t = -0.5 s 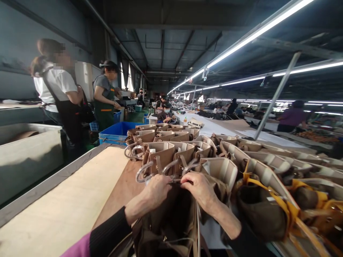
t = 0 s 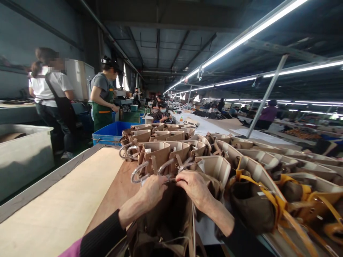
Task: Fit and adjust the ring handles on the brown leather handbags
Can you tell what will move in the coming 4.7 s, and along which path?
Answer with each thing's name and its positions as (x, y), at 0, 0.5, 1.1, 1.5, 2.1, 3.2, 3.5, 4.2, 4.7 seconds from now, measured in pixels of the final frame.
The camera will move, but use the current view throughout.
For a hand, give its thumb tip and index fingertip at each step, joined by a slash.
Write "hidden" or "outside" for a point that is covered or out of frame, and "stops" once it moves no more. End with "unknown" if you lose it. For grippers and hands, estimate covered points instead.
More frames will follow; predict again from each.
brown leather handbag with ring handles: (166, 220) (170, 210) (167, 221) (167, 220) (167, 218) (166, 218) (164, 218) (163, 219) (160, 213)
left hand: (164, 187)/(167, 189) (165, 184)/(169, 189) (165, 188)/(169, 190) (166, 188)/(168, 191) (172, 185)/(170, 185) (174, 183)/(170, 184) (173, 183)/(170, 184) (164, 183)/(165, 186) (165, 182)/(167, 186)

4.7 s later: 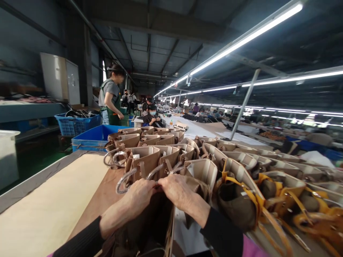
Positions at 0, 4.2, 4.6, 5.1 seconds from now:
brown leather handbag with ring handles: (149, 225) (148, 222) (151, 233) (148, 228)
left hand: (154, 190)/(156, 194) (114, 207)/(134, 199) (129, 207)/(144, 194) (142, 215)/(150, 195)
right hand: (162, 187)/(162, 192) (175, 217)/(172, 218) (175, 221)/(173, 223) (178, 215)/(177, 219)

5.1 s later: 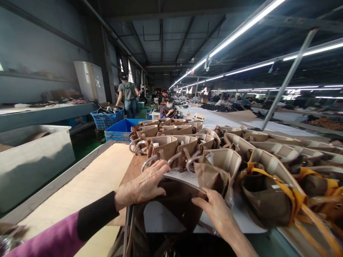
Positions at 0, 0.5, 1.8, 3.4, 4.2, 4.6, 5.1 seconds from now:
brown leather handbag with ring handles: (169, 203) (171, 200) (171, 199) (162, 196) (180, 201) (177, 198) (182, 195)
left hand: (163, 192)/(168, 177) (163, 182)/(162, 185) (160, 178)/(159, 178) (155, 177)/(159, 181) (175, 191)/(178, 168) (164, 170)/(173, 167) (175, 169)/(183, 166)
right hand: (196, 197)/(195, 200) (195, 199)/(194, 197) (189, 184)/(187, 189) (167, 174)/(163, 178) unknown

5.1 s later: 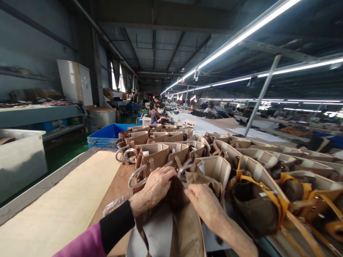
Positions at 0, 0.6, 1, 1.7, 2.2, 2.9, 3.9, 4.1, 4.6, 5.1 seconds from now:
brown leather handbag with ring handles: (174, 213) (171, 212) (172, 211) (175, 212) (176, 214) (180, 213) (178, 216) (175, 215) (174, 210) (171, 206)
left hand: (166, 182)/(175, 178) (163, 180)/(169, 177) (165, 178)/(167, 179) (166, 177)/(169, 178) (168, 183)/(170, 188) (176, 180)/(178, 179) (173, 190)/(172, 196) (172, 189)/(171, 194) (171, 179)/(171, 183) (170, 176)/(171, 179)
right hand: (188, 189)/(193, 202) (192, 191)/(200, 203) (193, 190)/(200, 203) (191, 188)/(198, 202) (193, 188)/(200, 200) (198, 190)/(204, 201) (194, 189)/(197, 201) (193, 189)/(193, 197) (185, 185)/(187, 189) (180, 181)/(181, 181)

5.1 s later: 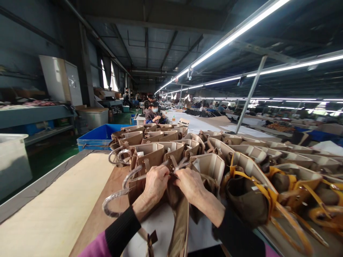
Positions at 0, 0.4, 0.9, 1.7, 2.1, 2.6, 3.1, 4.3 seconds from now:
left hand: (166, 176)/(167, 179) (170, 177)/(170, 181) (169, 176)/(171, 180) (160, 184)/(162, 171) (161, 180)/(163, 179) (166, 179)/(169, 183) (165, 178)/(166, 182) (146, 188)/(148, 183)
right hand: (176, 181)/(177, 180) (176, 179)/(177, 182) (176, 178)/(177, 179) (178, 178)/(179, 184) (179, 181)/(182, 187) (179, 181)/(181, 185) (173, 180)/(175, 180) (171, 177)/(173, 182)

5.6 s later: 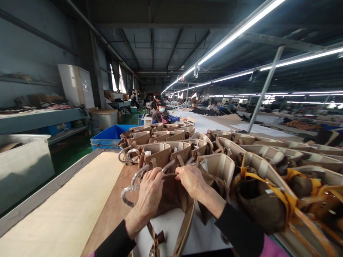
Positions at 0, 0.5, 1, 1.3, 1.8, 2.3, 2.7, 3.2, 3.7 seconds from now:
brown leather handbag with ring handles: (170, 204) (171, 204) (171, 204) (172, 205) (169, 204) (166, 205) (163, 206) (164, 208) (176, 227)
left hand: (160, 180)/(164, 178) (160, 180)/(162, 181) (162, 179)/(165, 183) (162, 179)/(164, 182) (161, 178)/(162, 181) (153, 180)/(153, 183) (154, 184)/(158, 183) (155, 180)/(156, 184) (158, 197)/(159, 196)
right hand: (177, 177)/(178, 180) (177, 176)/(179, 179) (177, 176)/(179, 179) (177, 178)/(179, 181) (170, 176)/(172, 178) (166, 179)/(167, 181) (158, 181)/(159, 183) (157, 179)/(160, 185) (189, 183)/(191, 191)

